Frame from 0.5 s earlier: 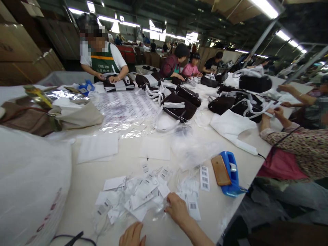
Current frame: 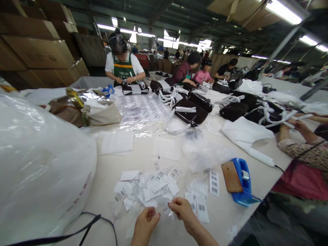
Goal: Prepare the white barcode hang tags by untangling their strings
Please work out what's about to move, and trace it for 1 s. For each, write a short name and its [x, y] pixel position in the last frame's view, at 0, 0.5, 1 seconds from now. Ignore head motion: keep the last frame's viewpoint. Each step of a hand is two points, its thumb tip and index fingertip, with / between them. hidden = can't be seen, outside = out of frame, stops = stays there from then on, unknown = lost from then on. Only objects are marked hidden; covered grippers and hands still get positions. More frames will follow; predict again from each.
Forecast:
small clear plastic bag: [165, 215] [159, 222] [158, 238]
left hand: [157, 213]/[157, 213] [153, 212]/[151, 217] [160, 226]/[156, 233]
right hand: [169, 202]/[172, 209] [164, 217]/[166, 203] [157, 222]/[165, 225]

